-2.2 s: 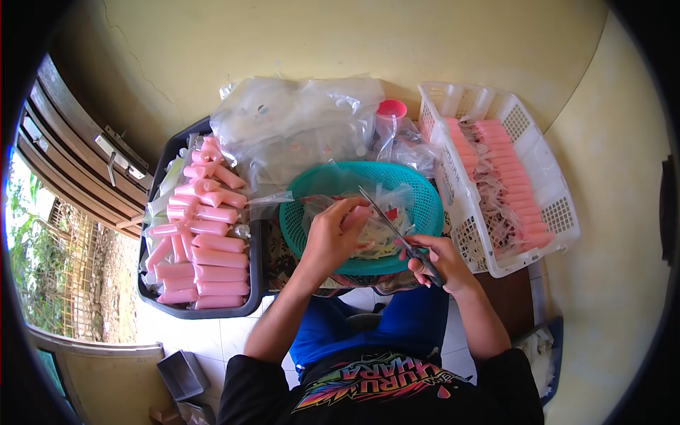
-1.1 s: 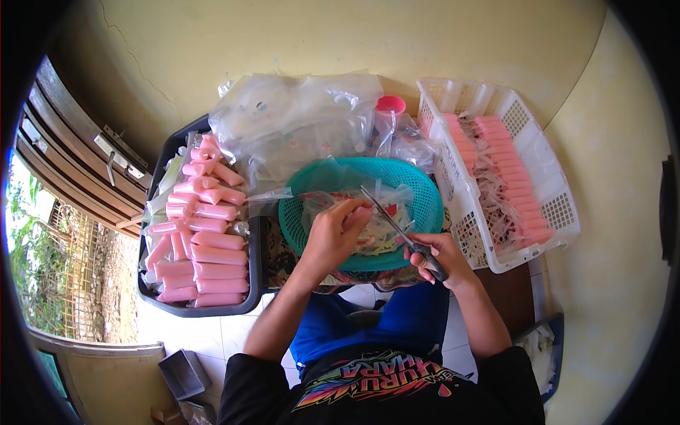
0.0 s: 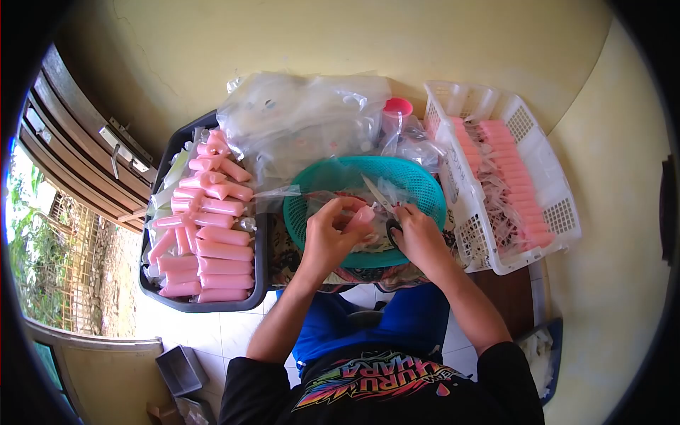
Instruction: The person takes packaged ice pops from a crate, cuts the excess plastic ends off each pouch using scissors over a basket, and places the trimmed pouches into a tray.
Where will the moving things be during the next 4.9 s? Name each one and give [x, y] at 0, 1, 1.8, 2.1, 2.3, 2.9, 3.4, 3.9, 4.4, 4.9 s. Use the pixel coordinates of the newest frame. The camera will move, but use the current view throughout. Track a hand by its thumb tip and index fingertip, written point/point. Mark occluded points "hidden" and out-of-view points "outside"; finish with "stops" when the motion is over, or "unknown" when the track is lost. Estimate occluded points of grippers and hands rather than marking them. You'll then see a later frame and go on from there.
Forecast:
black-handled scissors: [387, 207] [406, 224] stops
pink ice pop pouch: [360, 220] [292, 227] [209, 137] [213, 132] [217, 133] [213, 129] [218, 133] stops
left hand: [370, 220]/[364, 206] [263, 224]/[256, 200] [200, 169]/[205, 166] [197, 142]/[197, 136] [204, 140]/[202, 131] [214, 154]/[215, 147] [220, 152]/[216, 144] [282, 190]/[278, 177] [429, 222]/[436, 201] [496, 161]/[496, 156]
right hand: [395, 232]/[397, 213] [306, 253]/[295, 217] [200, 162]/[201, 136] [208, 142]/[216, 129] [216, 135]/[218, 127] [217, 140]/[219, 133] [236, 144]/[234, 138] [331, 202]/[330, 192] [475, 211]/[475, 195] [495, 162]/[490, 156]

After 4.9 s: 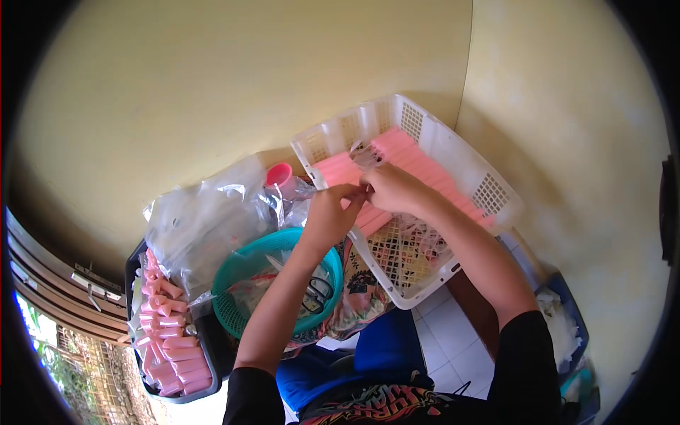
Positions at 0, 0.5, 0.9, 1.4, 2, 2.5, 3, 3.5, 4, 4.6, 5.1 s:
pink ice pop pouch: hidden hidden hidden [378, 197] [356, 158] [330, 192] [287, 285] [271, 322] [270, 324] [267, 331] [271, 323]
left hand: [360, 197]/[361, 189] [366, 213]/[358, 209] [367, 215]/[357, 210] [374, 212]/[365, 203] [358, 169]/[353, 156] [325, 196]/[323, 174] [275, 290]/[278, 253] [263, 304]/[273, 290] [265, 295]/[281, 296] [261, 302]/[277, 310] [273, 312]/[276, 315]
right hand: [369, 193]/[363, 188] [379, 222]/[370, 218] [383, 223]/[379, 222] [388, 187]/[382, 187] [383, 136]/[387, 131] [366, 160]/[367, 151] [298, 285]/[298, 267] [271, 289]/[268, 286] [269, 289]/[268, 291] stops

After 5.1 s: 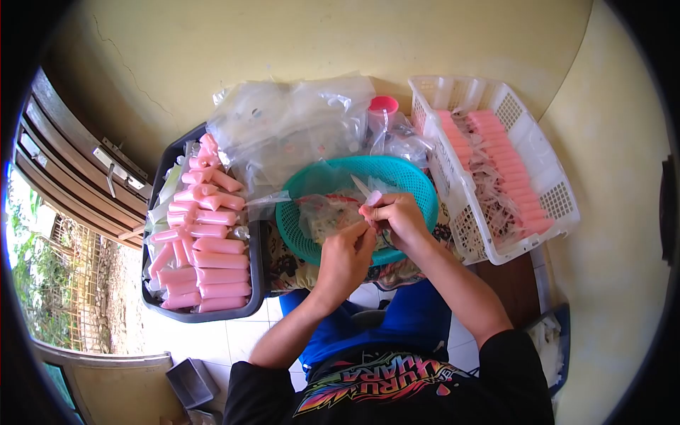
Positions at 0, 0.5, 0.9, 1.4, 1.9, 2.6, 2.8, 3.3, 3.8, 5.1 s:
pink ice pop pouch: [359, 244] [363, 254] [362, 256] [355, 274] [341, 257] [350, 259] [351, 265] [353, 268] [355, 267] [356, 230]
left hand: [371, 232]/[369, 237] [374, 242]/[370, 249] [373, 243]/[371, 247] [373, 249]/[374, 257] [353, 222]/[358, 227] [364, 229]/[364, 234] [364, 232]/[364, 235] [367, 237]/[365, 243] [369, 239]/[367, 242] [372, 215]/[371, 218]
right hand: [364, 208]/[361, 208] [359, 208]/[359, 214] [357, 206]/[358, 210] [354, 209]/[351, 213] [356, 192]/[353, 204] [359, 205]/[359, 209] [358, 202]/[358, 207] [360, 198]/[358, 202] [363, 190]/[360, 198] [365, 186]/[363, 197]

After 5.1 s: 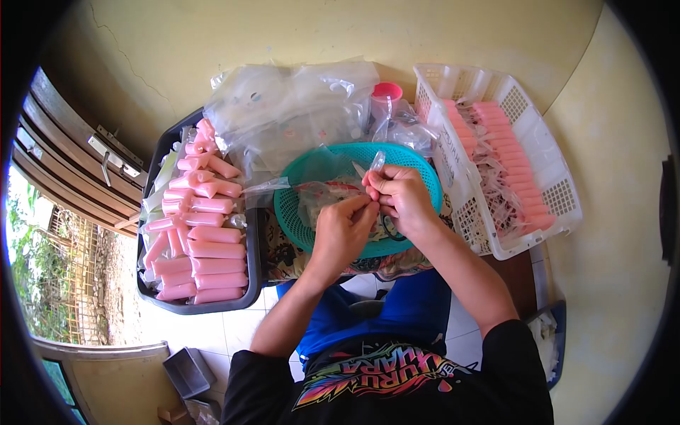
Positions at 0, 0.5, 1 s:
pink ice pop pouch: [358, 220] [346, 229] [344, 239]
left hand: [375, 204]/[374, 207] [358, 200]/[364, 214] [352, 197]/[361, 215]
right hand: [369, 174]/[366, 185] [361, 176]/[350, 181] [358, 190]/[347, 191]

